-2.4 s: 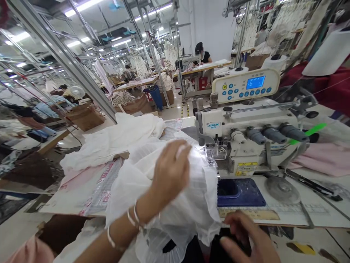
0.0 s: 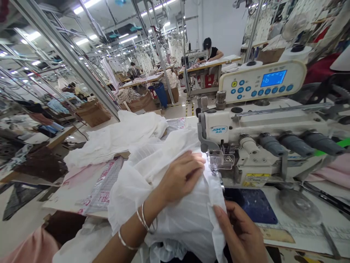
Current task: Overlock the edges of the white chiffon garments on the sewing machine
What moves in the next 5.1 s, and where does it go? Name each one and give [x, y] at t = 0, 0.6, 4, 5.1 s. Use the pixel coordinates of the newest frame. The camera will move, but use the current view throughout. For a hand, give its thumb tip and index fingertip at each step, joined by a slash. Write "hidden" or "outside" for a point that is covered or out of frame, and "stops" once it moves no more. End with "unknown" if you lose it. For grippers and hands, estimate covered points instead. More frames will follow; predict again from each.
white chiffon garment: [167, 194] [162, 186] [151, 162] [121, 169]
left hand: [201, 169]/[207, 170] [205, 185]/[213, 184] [193, 148]/[207, 151] [104, 127]/[110, 127]
right hand: [216, 210]/[214, 214] [216, 213]/[214, 223] [182, 234]/[176, 236] [105, 166]/[110, 170]

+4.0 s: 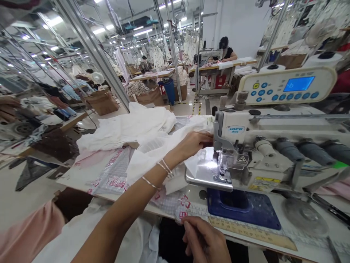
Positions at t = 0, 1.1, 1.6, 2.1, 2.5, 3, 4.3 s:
white chiffon garment: [161, 153] [134, 155] [94, 200] [170, 204] [168, 186] [165, 186] [173, 188]
left hand: [203, 145]/[217, 149] [121, 114]/[126, 115] [110, 81]/[120, 86] [205, 178]/[215, 163] [199, 174]/[212, 168] [206, 197]/[221, 189] [211, 188]/[224, 182]
right hand: [186, 223]/[179, 224] [123, 150]/[126, 155] outside/[83, 236] unknown

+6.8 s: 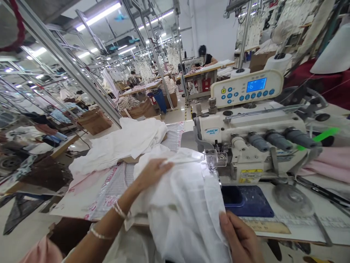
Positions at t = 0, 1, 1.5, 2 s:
white chiffon garment: [180, 201] [174, 181] [179, 200] [172, 188]
left hand: [173, 160]/[171, 166] [204, 179]/[211, 176] [147, 153]/[148, 155] [198, 187]/[205, 176]
right hand: [219, 216]/[223, 240] [215, 208]/[219, 229] unknown

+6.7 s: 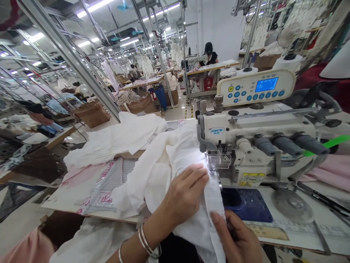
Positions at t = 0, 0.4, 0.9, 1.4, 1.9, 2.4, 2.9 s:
white chiffon garment: [170, 179] [169, 176] [172, 183] [172, 189] [167, 180] [167, 176] [165, 176]
left hand: [200, 182]/[214, 180] [203, 187]/[217, 184] [166, 184]/[171, 174] [172, 163]/[186, 154] [205, 180]/[213, 177] [209, 184]/[216, 180] [207, 183]/[213, 182]
right hand: [212, 213]/[213, 230] [212, 207]/[214, 219] [182, 244]/[178, 236] [213, 230]/[209, 221] [213, 216]/[218, 239] [216, 210]/[217, 232] [216, 214]/[211, 220]

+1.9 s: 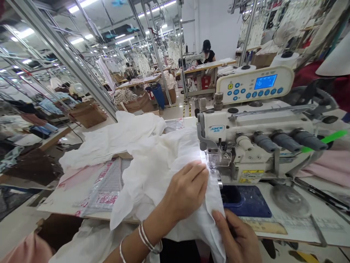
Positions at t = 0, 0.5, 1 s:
right hand: [213, 214]/[218, 236] [216, 207]/[218, 228] [217, 212]/[212, 217]

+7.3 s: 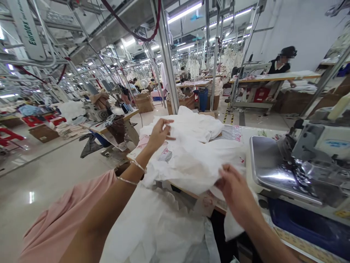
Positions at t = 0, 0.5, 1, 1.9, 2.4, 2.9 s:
white chiffon garment: [194, 164] [225, 191] [240, 212] [229, 192] [252, 201] [247, 196]
left hand: [170, 125]/[169, 125] [227, 126]/[230, 128] [242, 181]/[242, 181] [212, 169]/[212, 172] [278, 174]/[294, 156] [264, 170]/[269, 163]
right hand: [217, 170]/[217, 176] [295, 243]/[289, 257] [288, 245]/[292, 236] [266, 229]/[263, 231] [309, 257]/[297, 251] [287, 213]/[276, 222]

